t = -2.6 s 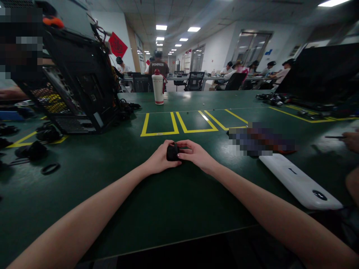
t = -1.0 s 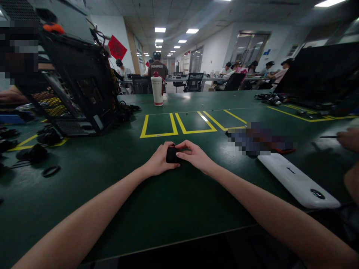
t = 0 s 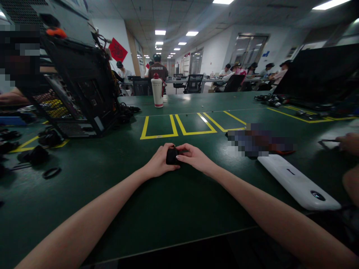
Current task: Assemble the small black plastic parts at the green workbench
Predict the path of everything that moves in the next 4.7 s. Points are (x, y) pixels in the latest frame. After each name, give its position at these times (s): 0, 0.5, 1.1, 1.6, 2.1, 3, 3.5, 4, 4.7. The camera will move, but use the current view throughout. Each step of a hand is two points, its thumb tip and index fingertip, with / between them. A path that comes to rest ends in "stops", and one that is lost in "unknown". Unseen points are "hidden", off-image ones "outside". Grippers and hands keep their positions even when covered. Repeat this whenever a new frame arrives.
right hand: (178, 158)/(175, 150) (178, 158)/(177, 149) (178, 159)/(177, 151) (177, 158)/(175, 149) (178, 157)/(175, 145) (178, 152)/(176, 143) stops

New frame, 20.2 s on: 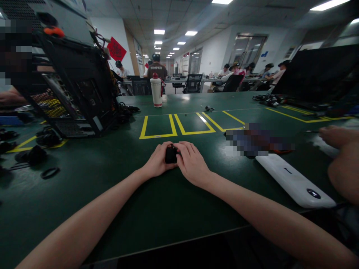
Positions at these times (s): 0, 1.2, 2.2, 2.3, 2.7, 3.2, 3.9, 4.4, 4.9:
black plastic cylindrical housing: (171, 155) (171, 154) (172, 155) (172, 155) (172, 154) (172, 154) (171, 155) (179, 149) (183, 148)
thin black plastic ring: hidden hidden (177, 154) (177, 154) (177, 153) (178, 153) (186, 148) (186, 148) hidden
left hand: (177, 165)/(175, 145) (177, 164)/(175, 145) (177, 165)/(175, 145) (177, 165)/(175, 145) (177, 165)/(175, 145) (177, 165)/(175, 144) (177, 164)/(175, 141) (179, 157)/(187, 142) (191, 154)/(191, 148)
right hand: (178, 156)/(173, 146) (178, 156)/(173, 146) (182, 155)/(174, 146) (182, 155)/(174, 146) (182, 155)/(175, 145) (183, 154)/(175, 144) (197, 141)/(192, 135) (198, 143)/(196, 138) (200, 141)/(199, 138)

